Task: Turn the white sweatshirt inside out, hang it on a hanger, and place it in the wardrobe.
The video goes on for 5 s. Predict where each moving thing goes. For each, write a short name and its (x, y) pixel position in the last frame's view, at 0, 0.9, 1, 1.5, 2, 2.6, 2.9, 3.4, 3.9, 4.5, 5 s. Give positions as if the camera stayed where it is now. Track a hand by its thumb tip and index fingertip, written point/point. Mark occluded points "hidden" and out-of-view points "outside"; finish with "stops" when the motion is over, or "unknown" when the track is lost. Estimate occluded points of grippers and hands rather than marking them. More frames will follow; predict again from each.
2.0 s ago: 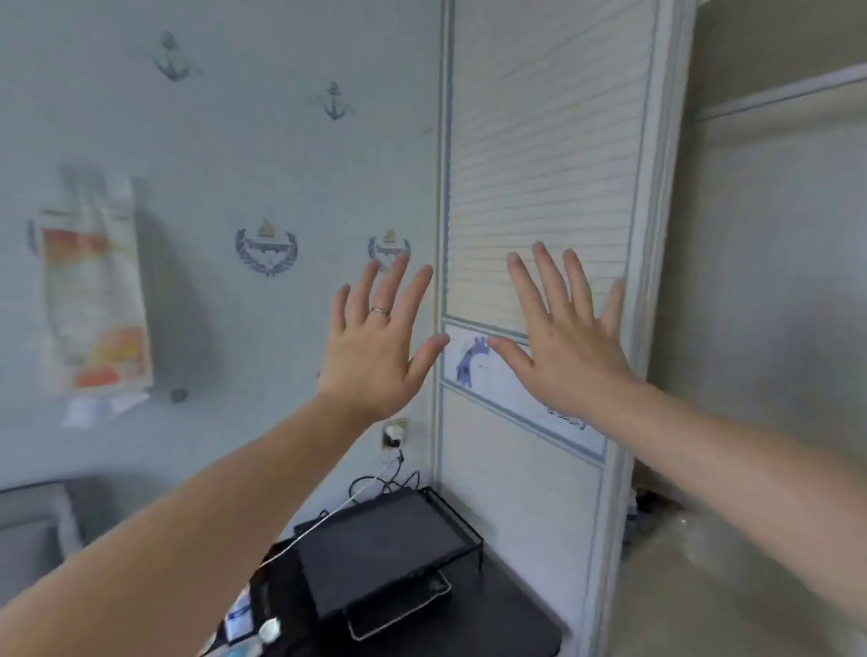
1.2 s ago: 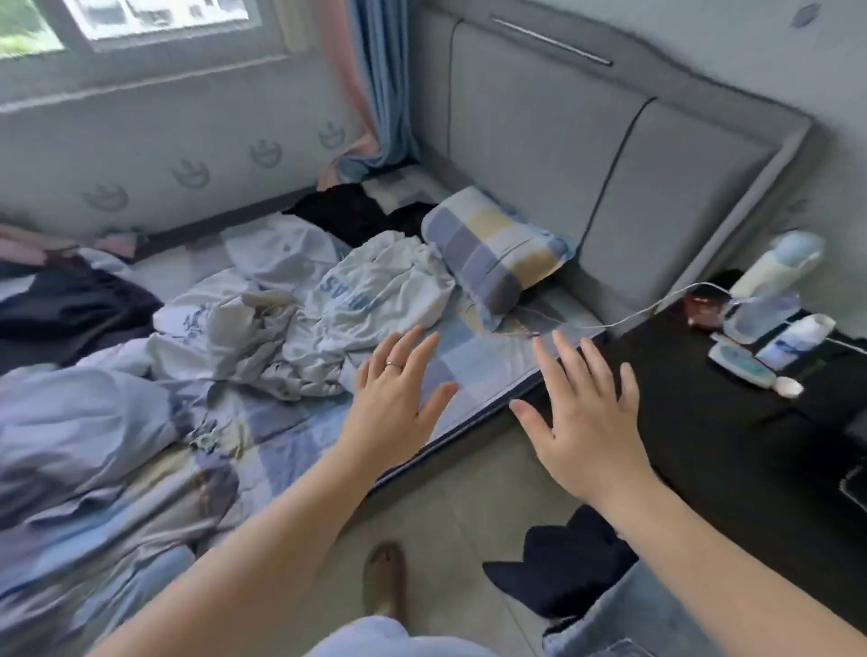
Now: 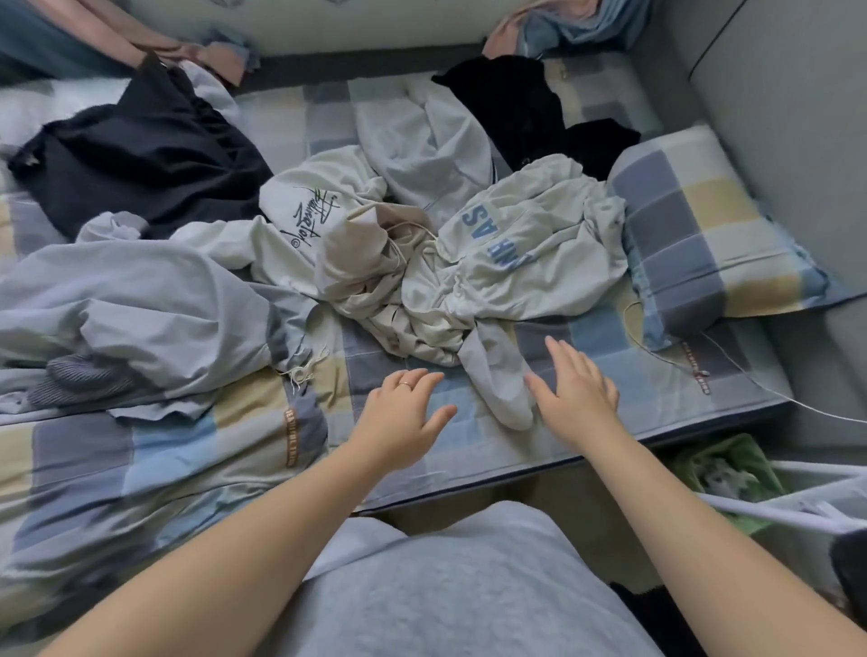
white sweatshirt with blue letters: (522, 251) (522, 251) (517, 265) (529, 283) (555, 274) (542, 350) (555, 338) (621, 338) (615, 328) (617, 315) (675, 334)
left hand: (452, 401)/(439, 368) (560, 321)/(563, 295) (559, 311)/(562, 296) (531, 334)/(533, 337) (577, 382)/(560, 349) (513, 310)/(529, 336) (517, 278)/(535, 286) (571, 320)/(575, 354) (602, 284)/(621, 280) (700, 185)/(655, 178) (726, 299)/(654, 262)
right hand: (529, 370)/(549, 335) (585, 311)/(591, 277) (587, 308)/(584, 279) (579, 327)/(572, 328) (576, 316)/(570, 317) (613, 236)/(611, 233) (608, 339)/(602, 298) (729, 271)/(718, 266) (685, 250)/(673, 185) (638, 325)/(658, 335) (691, 206)/(707, 242)

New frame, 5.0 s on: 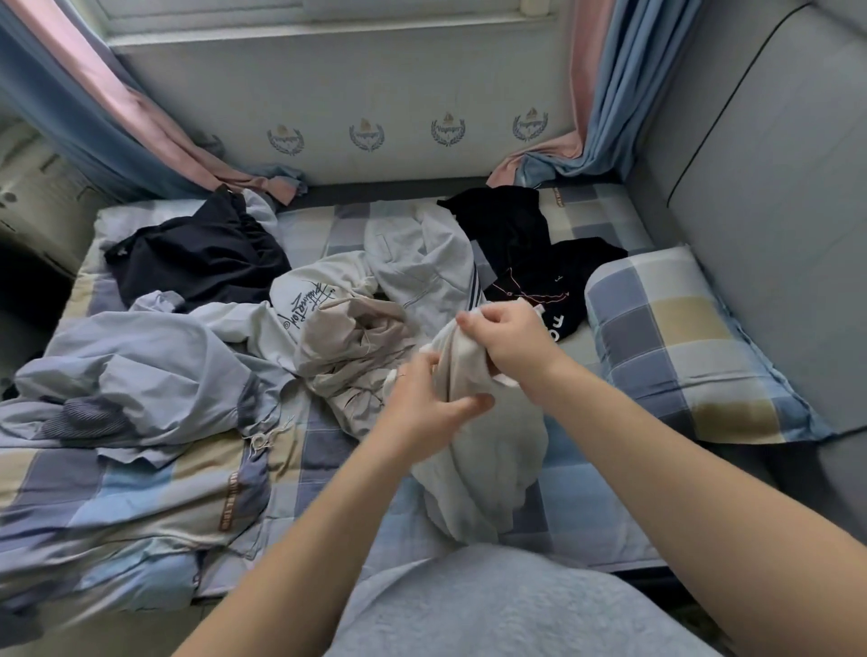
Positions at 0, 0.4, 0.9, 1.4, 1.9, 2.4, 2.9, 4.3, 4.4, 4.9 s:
white sweatshirt with blue letters: (481, 433) (484, 408) (442, 394) (447, 423) (468, 432) (439, 439) (487, 418) (459, 446) (469, 448) (470, 445)
left hand: (494, 402)/(453, 363) (446, 329)/(446, 341) (406, 294)/(425, 307) (425, 328)/(392, 305) (437, 366)/(445, 337) (428, 341)/(447, 322) (456, 433)/(456, 416) (399, 327)/(387, 335) (437, 343)/(413, 322) (425, 338)/(438, 345)
right hand: (460, 317)/(475, 348) (462, 252)/(449, 264) (485, 398)/(474, 413) (508, 351)/(511, 364) (486, 335)/(483, 334) (455, 398)/(446, 391) (535, 296)/(512, 311) (507, 355)/(498, 367) (497, 338)/(490, 355) (477, 388)/(489, 373)

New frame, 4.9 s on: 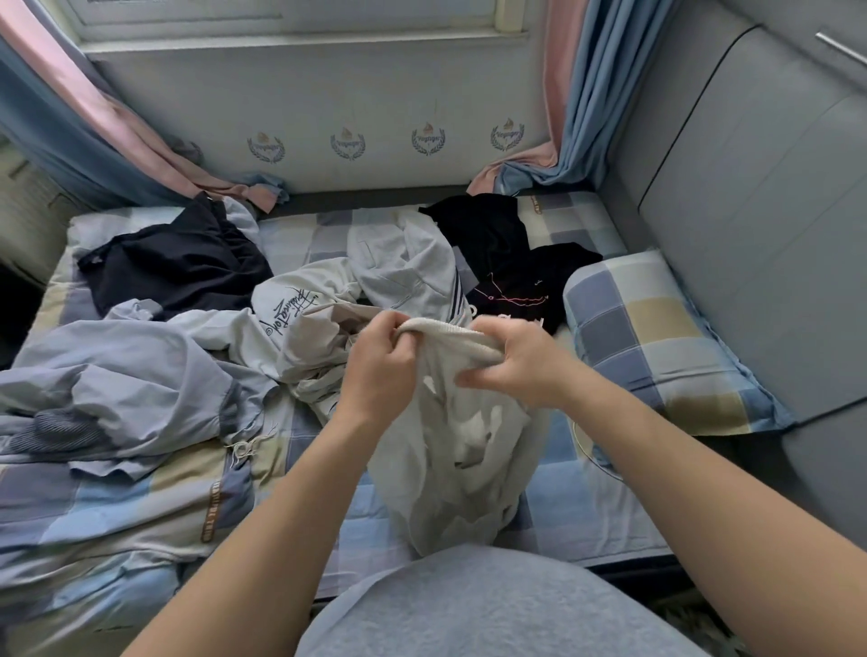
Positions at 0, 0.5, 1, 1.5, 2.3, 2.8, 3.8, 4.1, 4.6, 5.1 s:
white sweatshirt with blue letters: (454, 433) (442, 416) (456, 429) (460, 427) (437, 417) (484, 415) (442, 427) (463, 403) (480, 385) (429, 452)
left hand: (408, 332)/(421, 338) (354, 281)/(362, 313) (448, 384)/(440, 375) (424, 388)/(429, 414) (382, 282)/(400, 299) (520, 437)/(486, 403) (388, 317)/(390, 341) (398, 323)/(367, 302) (494, 408)/(488, 410) (391, 350)/(417, 369)
right hand: (459, 379)/(470, 364) (541, 414)/(538, 426) (509, 356)/(498, 360) (501, 309)/(489, 310) (528, 411)/(527, 425) (475, 299)/(465, 316) (513, 402)/(518, 412) (517, 319)/(507, 345) (523, 277)/(500, 302) (452, 431)/(457, 400)

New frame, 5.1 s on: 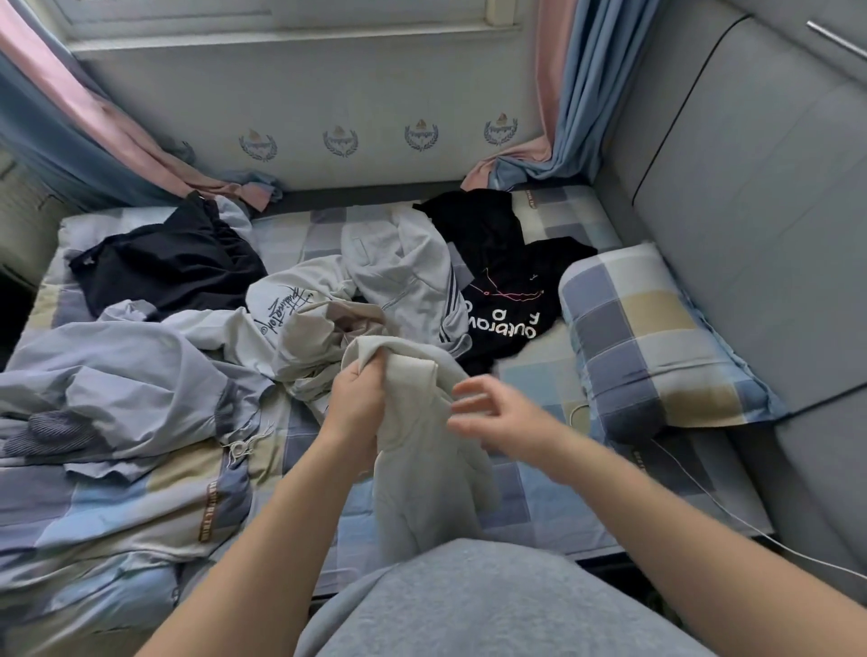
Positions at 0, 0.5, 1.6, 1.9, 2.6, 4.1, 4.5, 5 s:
white sweatshirt with blue letters: (423, 447) (426, 427) (486, 415) (485, 402) (449, 443) (437, 479) (433, 461) (431, 454)
left hand: (383, 346)/(409, 365) (328, 303)/(345, 315) (443, 426)/(421, 408) (425, 405)/(429, 451) (373, 355)/(376, 339) (361, 436)/(364, 423) (378, 411)/(386, 398) (398, 407)/(406, 388)
right hand: (445, 425)/(450, 395) (460, 390)/(466, 409) (560, 303)/(524, 311) (559, 289)/(511, 299) (532, 431)/(526, 448) (509, 425)/(514, 432) (520, 390)/(525, 403) (467, 404)/(479, 428)

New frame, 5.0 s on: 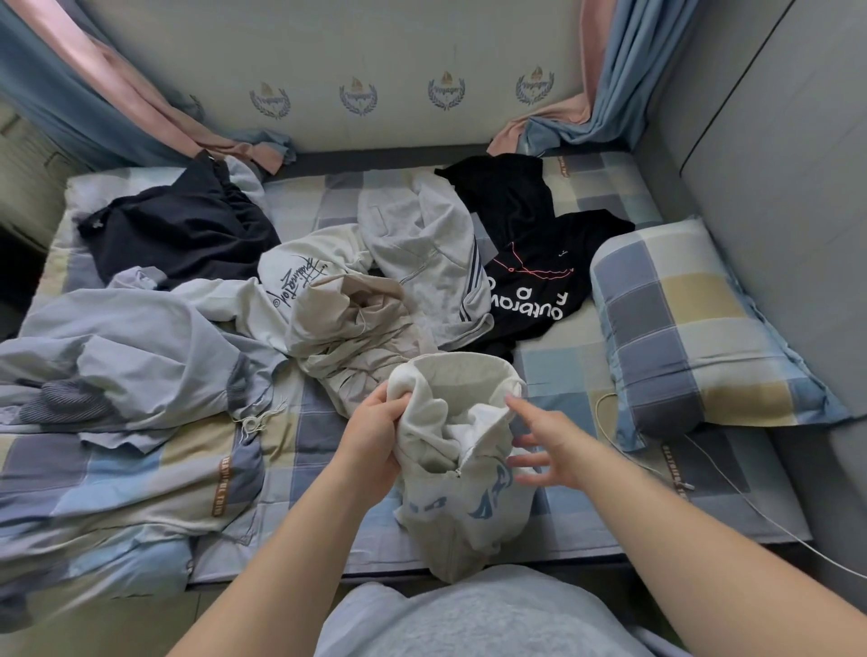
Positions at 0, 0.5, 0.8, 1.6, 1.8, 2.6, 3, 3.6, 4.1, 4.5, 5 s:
white sweatshirt with blue letters: (458, 461) (457, 453) (452, 452) (443, 463) (448, 467) (463, 475) (469, 482) (400, 553) outside hidden hidden
left hand: (421, 406)/(431, 384) (406, 401)/(422, 381) (397, 393)/(404, 377) (358, 410)/(368, 396) (378, 410)/(384, 389) (404, 476)/(392, 479) (394, 428)/(415, 429) (370, 470)/(389, 453) outside unknown
right hand: (496, 401)/(508, 428) (532, 413)/(552, 387) (520, 407)/(517, 407) (559, 398)/(561, 394) (532, 434)/(531, 442) (527, 401)/(507, 422) (536, 478)/(533, 473) (511, 646)/(483, 604) outside unknown

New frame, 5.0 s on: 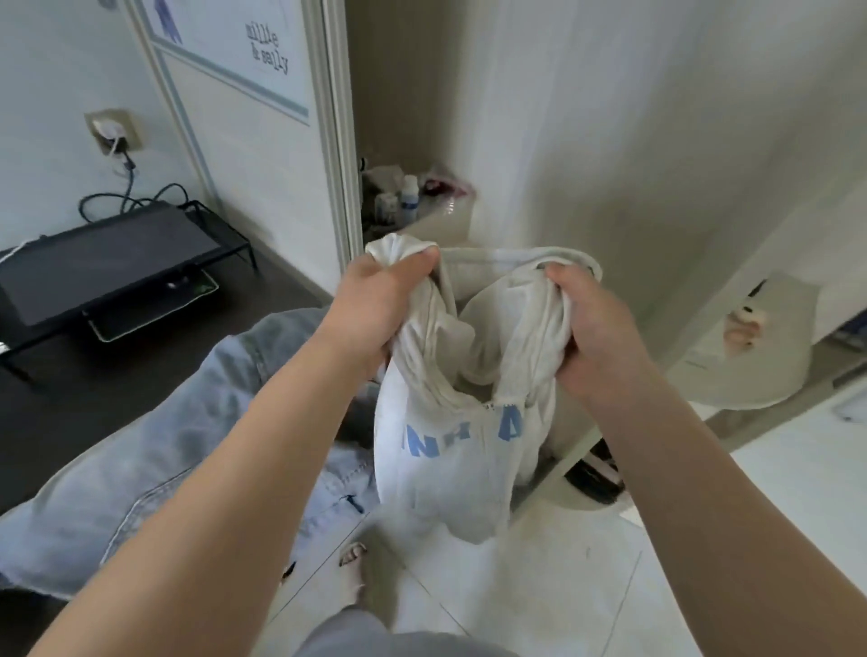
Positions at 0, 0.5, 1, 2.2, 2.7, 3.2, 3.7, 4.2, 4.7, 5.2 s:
white sweatshirt with blue letters: (467, 393) (494, 104) outside outside outside outside hidden hidden hidden hidden
left hand: (433, 251)/(431, 263) outside outside outside outside unknown
right hand: (536, 268)/(522, 277) outside outside unknown

